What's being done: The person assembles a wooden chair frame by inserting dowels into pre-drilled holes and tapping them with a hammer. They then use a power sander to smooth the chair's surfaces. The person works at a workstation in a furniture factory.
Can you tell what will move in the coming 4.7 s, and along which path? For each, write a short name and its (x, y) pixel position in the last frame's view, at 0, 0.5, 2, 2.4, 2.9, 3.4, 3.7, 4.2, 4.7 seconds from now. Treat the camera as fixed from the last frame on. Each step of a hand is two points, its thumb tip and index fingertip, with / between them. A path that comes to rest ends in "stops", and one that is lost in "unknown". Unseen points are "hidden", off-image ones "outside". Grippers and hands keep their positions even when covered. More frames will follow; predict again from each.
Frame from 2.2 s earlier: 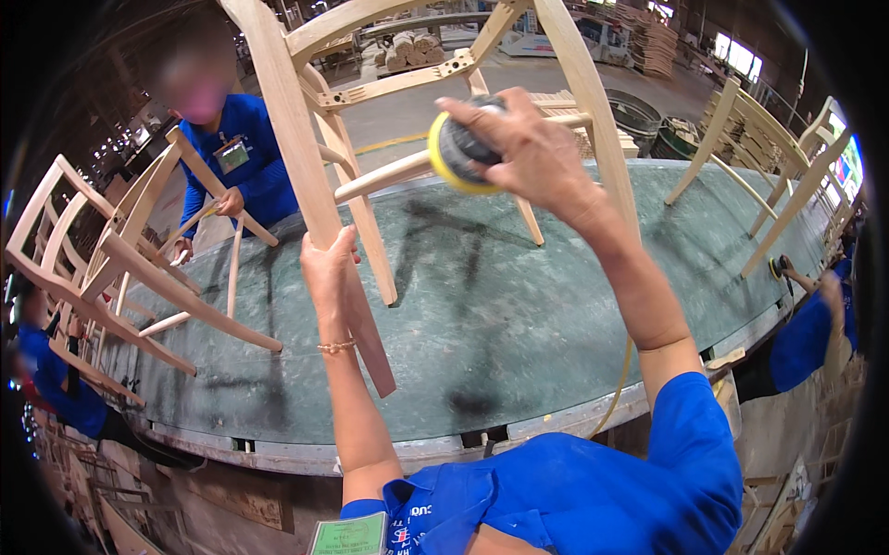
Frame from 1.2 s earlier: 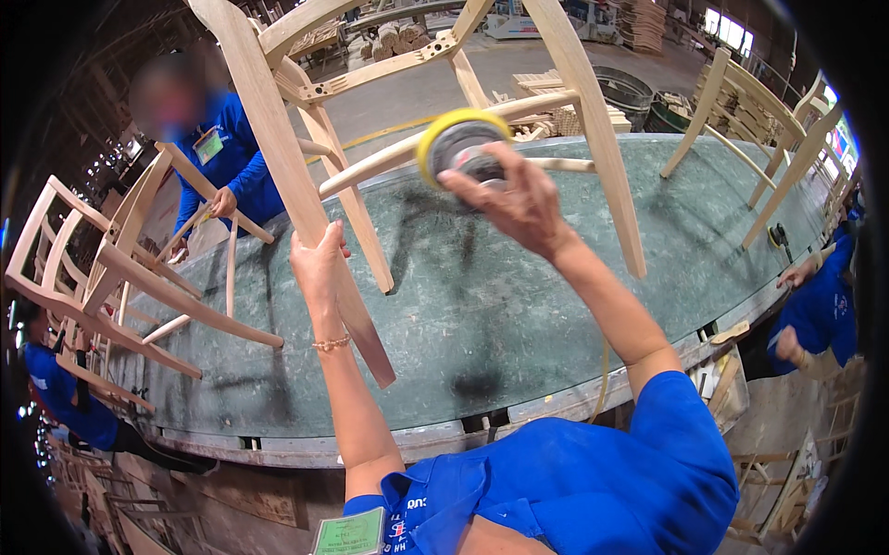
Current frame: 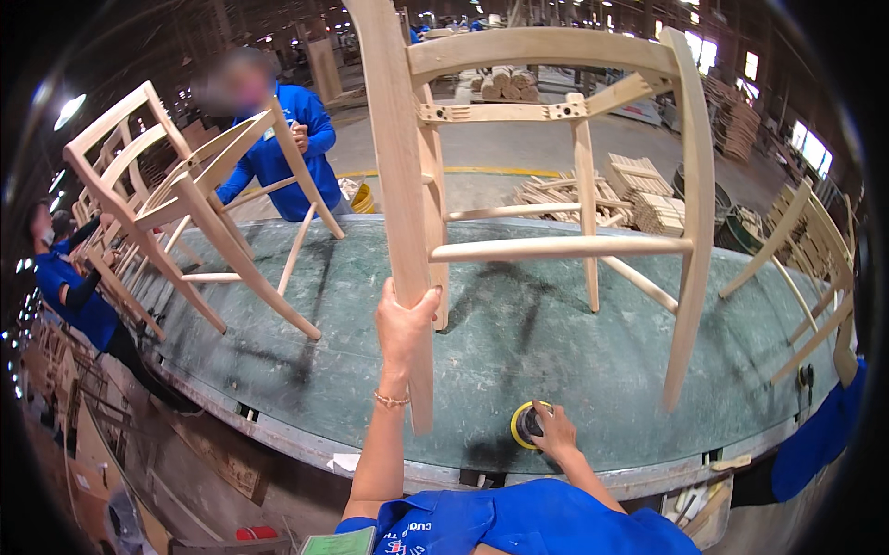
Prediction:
wooden chair frame: (535, 194) (543, 219) (585, 254) (558, 254) (532, 186) (525, 168) (527, 171) (521, 184) (527, 187)
power sander with yellow pad: (532, 425) (535, 424) (535, 424) (535, 424) (535, 424) (535, 424) (535, 424) (530, 422) (503, 427)
left hand: (436, 287)/(419, 283) (443, 324)/(426, 321) (477, 344)/(476, 347) (408, 374)/(399, 378) (393, 307)/(389, 308) (397, 277)/(396, 279) (398, 286)/(397, 284) (395, 299)/(394, 293) (395, 338)/(398, 325)
right hand: (532, 434)/(537, 397) (408, 421)/(408, 406) (566, 499)/(572, 492) (571, 508)/(569, 490) (627, 403)/(604, 405) (642, 368)/(621, 371) (644, 375)/(622, 377) (536, 425)/(555, 392) (509, 425)/(529, 393)

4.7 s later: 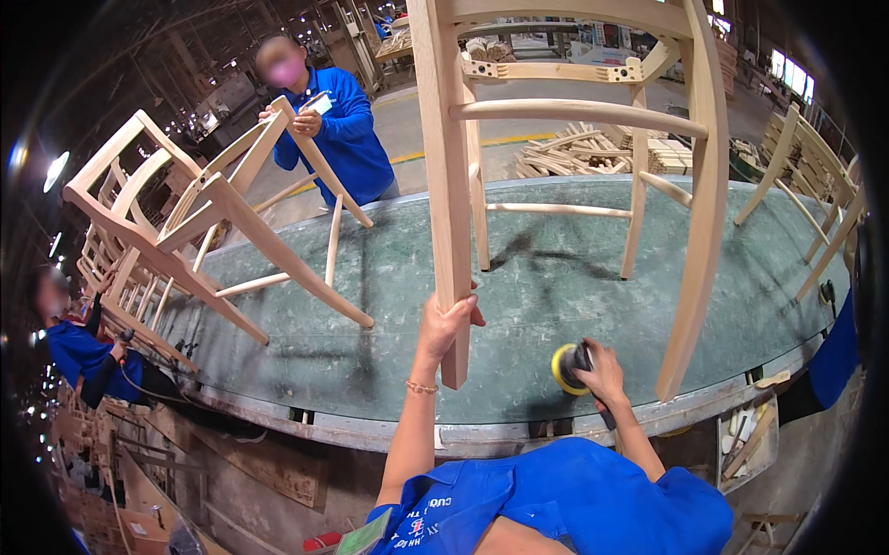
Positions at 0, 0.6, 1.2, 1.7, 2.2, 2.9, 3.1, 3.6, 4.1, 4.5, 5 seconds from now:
wooden chair frame: (569, 139) (569, 176) (583, 178) (570, 154) (588, 124) (601, 109) (589, 115) (610, 158) (631, 199) (633, 198) (622, 172)
power sander with yellow pad: (576, 368) (454, 240) (428, 146) (490, 206) (513, 187) (497, 198) (527, 222) (671, 340) (674, 369) (746, 304) (750, 203)
left hand: (474, 294)/(471, 283) (474, 341)/(478, 327) (473, 350)/(480, 335) (472, 328)/(476, 317) (465, 318)/(469, 307) (475, 307)/(474, 298) (474, 301)/(476, 290) (494, 308)/(491, 302) (529, 343)/(527, 312) (588, 345)/(574, 318) (586, 310)/(571, 282)
right hand: (578, 368)/(589, 334) (461, 267)/(484, 199) (438, 168)/(484, 89) (483, 231)/(514, 173) (497, 203)/(529, 150) (478, 227)/(502, 156) (507, 245)/(528, 174) (655, 356)/(729, 309) (671, 379)/(733, 338) (749, 345)/(746, 278) (754, 214)/(726, 182)

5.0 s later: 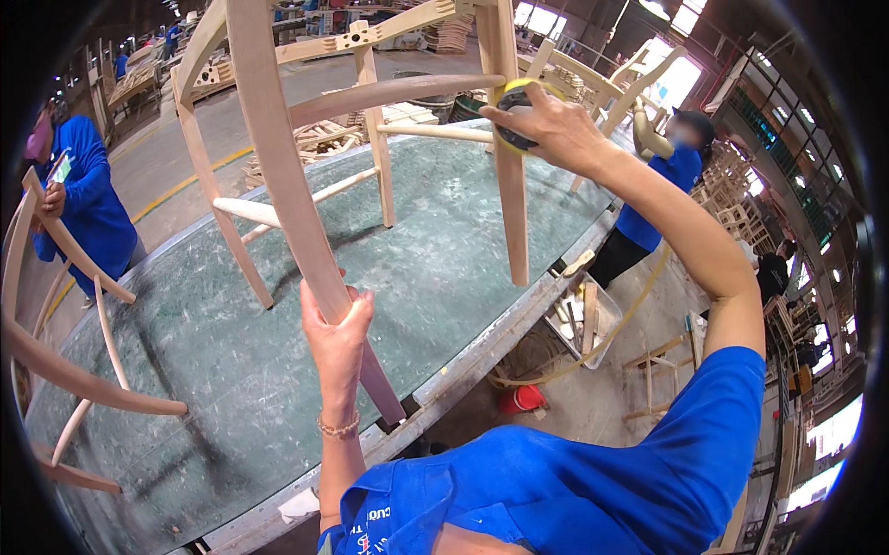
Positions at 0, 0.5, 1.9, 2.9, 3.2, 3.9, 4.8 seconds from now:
wooden chair frame: (361, 132) (357, 135) (354, 119) (378, 117) (377, 109) (381, 109) (379, 126)
power sander with yellow pad: (522, 117) (499, 41) (508, 123) (470, 99) (517, 78) (528, 55) (427, 336)
left hand: (368, 291)/(339, 270) (369, 291)/(339, 268) (363, 275)/(334, 252) (358, 260)/(334, 243) (350, 250)/(329, 232) (358, 260)/(337, 242) (348, 279)/(324, 261)
right hand: (519, 130)/(483, 110) (499, 53)/(464, 28) (509, 134)/(472, 109) (454, 106)/(428, 92) (511, 87)/(474, 63) (516, 69)/(489, 39) (439, 341)/(425, 309)

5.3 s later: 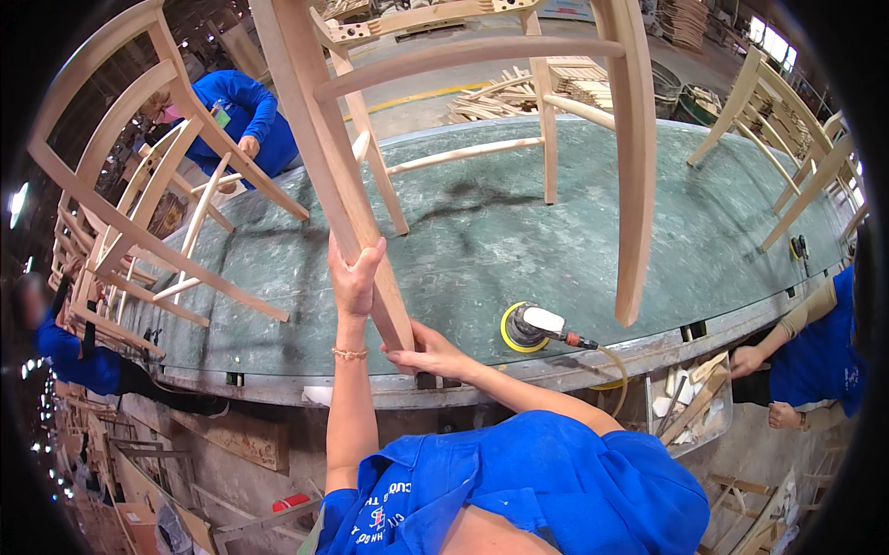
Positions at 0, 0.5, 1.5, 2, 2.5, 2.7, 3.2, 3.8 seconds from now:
wooden chair frame: (465, 104) (483, 124) (506, 152) (516, 153) (532, 157) (564, 147) (586, 156) (583, 152)
power sander with yellow pad: (529, 326) (529, 326) (529, 326) (529, 326) (529, 326) (524, 321) (522, 324) (573, 224)
left hand: (379, 240)/(362, 217) (405, 245)/(403, 236) (339, 187)/(323, 173) (305, 15)/(306, 1) (441, 31)/(432, 4) (634, 31)/(579, 27) (616, 64)/(552, 69) (615, 62)/(562, 65)
right hand: (392, 355)/(386, 327) (518, 391)/(517, 359) (585, 403)/(584, 383) (590, 403)/(589, 380) (609, 303)/(629, 286) (522, 328)/(527, 291) (530, 331)/(528, 296) (574, 258)/(584, 222)

